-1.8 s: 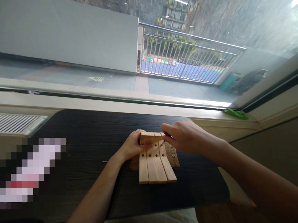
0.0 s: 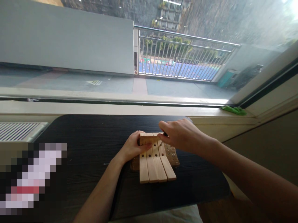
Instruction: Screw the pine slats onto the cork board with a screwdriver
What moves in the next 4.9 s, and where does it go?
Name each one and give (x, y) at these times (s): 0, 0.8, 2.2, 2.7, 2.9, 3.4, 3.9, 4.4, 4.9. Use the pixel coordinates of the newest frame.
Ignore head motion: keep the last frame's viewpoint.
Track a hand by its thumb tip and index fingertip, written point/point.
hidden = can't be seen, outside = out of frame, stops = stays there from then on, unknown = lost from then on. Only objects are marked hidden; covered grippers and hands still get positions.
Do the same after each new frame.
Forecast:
left hand: (151, 145)/(147, 140) (151, 145)/(147, 140) (151, 145)/(147, 139) (151, 145)/(146, 139) (151, 145)/(146, 138) (151, 145)/(147, 136) (151, 144)/(145, 137) (153, 144)/(145, 135) (153, 143)/(144, 135)

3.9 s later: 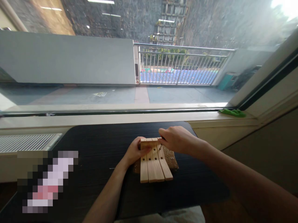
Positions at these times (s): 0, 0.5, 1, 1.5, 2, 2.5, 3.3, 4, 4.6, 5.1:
small black-handled screwdriver: (162, 138) (160, 139) (162, 139) (161, 138) (152, 141) (152, 142) (153, 141) (156, 141) (157, 143) (157, 146)
pine slats on cork board: (154, 161) (153, 160) (153, 158) (152, 157) (146, 159) (146, 160) (146, 160) (146, 163) (147, 161) (149, 170)
left hand: (151, 149)/(147, 142) (153, 149)/(146, 140) (153, 148)/(145, 141) (150, 147)/(144, 142) (142, 148)/(138, 144) (142, 149)/(138, 145) (143, 148)/(140, 144) (144, 149)/(140, 145) (144, 149)/(140, 146) (142, 152)/(141, 145)
right hand: (160, 139)/(164, 140) (158, 139)/(160, 138) (160, 138)/(162, 138) (159, 139)/(161, 138) (153, 143)/(152, 142) (152, 141)/(152, 141) (153, 141)/(154, 141) (155, 140)/(155, 141) (156, 142)/(157, 142) (157, 145)/(160, 147)

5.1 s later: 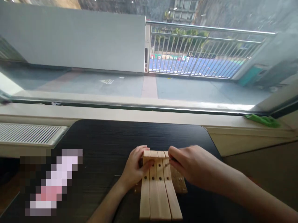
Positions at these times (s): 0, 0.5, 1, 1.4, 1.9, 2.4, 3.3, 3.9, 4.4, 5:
small black-handled screwdriver: (170, 159) (168, 152) (167, 155) (167, 153) (169, 153) (169, 152) (164, 155) (165, 153) stops
pine slats on cork board: (158, 182) (156, 175) (155, 169) stops
left hand: (151, 159)/(150, 150) (151, 159)/(147, 146) (152, 155)/(149, 150) (153, 155)/(148, 150) (151, 153)/(148, 149) stops
right hand: (171, 158)/(175, 161) (167, 155)/(168, 153) (169, 157)/(165, 152) (168, 156)/(166, 152) (168, 155)/(167, 151) (167, 155)/(169, 151) (166, 159)/(160, 155) (166, 156)/(161, 153) (165, 154)/(162, 153) (164, 154)/(162, 152)

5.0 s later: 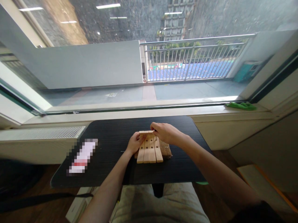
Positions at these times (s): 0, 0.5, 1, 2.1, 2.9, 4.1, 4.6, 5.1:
small black-handled screwdriver: (154, 130) (155, 130) (150, 130) (142, 134) (144, 130) stops
pine slats on cork board: (150, 148) (151, 148) (143, 149) (141, 152) stops
left hand: (146, 135)/(145, 135) (147, 136)/(145, 135) (141, 139)/(139, 134) (142, 131)/(144, 129) (147, 131)/(146, 125) (147, 131)/(138, 135) (145, 131)/(140, 135) (146, 133)/(141, 136)
right hand: (152, 131)/(152, 131) (152, 131)/(151, 128) (147, 134)/(147, 128) (151, 137)/(147, 134) (147, 136)/(145, 137) (148, 134)/(146, 137) (149, 133)/(147, 136) (148, 137)/(146, 137)

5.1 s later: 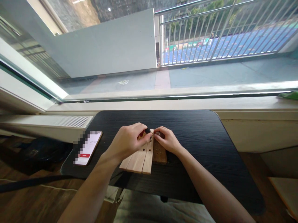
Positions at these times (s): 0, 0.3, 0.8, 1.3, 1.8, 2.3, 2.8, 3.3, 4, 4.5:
left hand: (149, 134)/(144, 137) (148, 134)/(147, 136) (149, 134)/(149, 132) (153, 136)/(151, 127) (151, 130)/(151, 124) (148, 131)/(146, 128) (149, 133)/(149, 129) stops

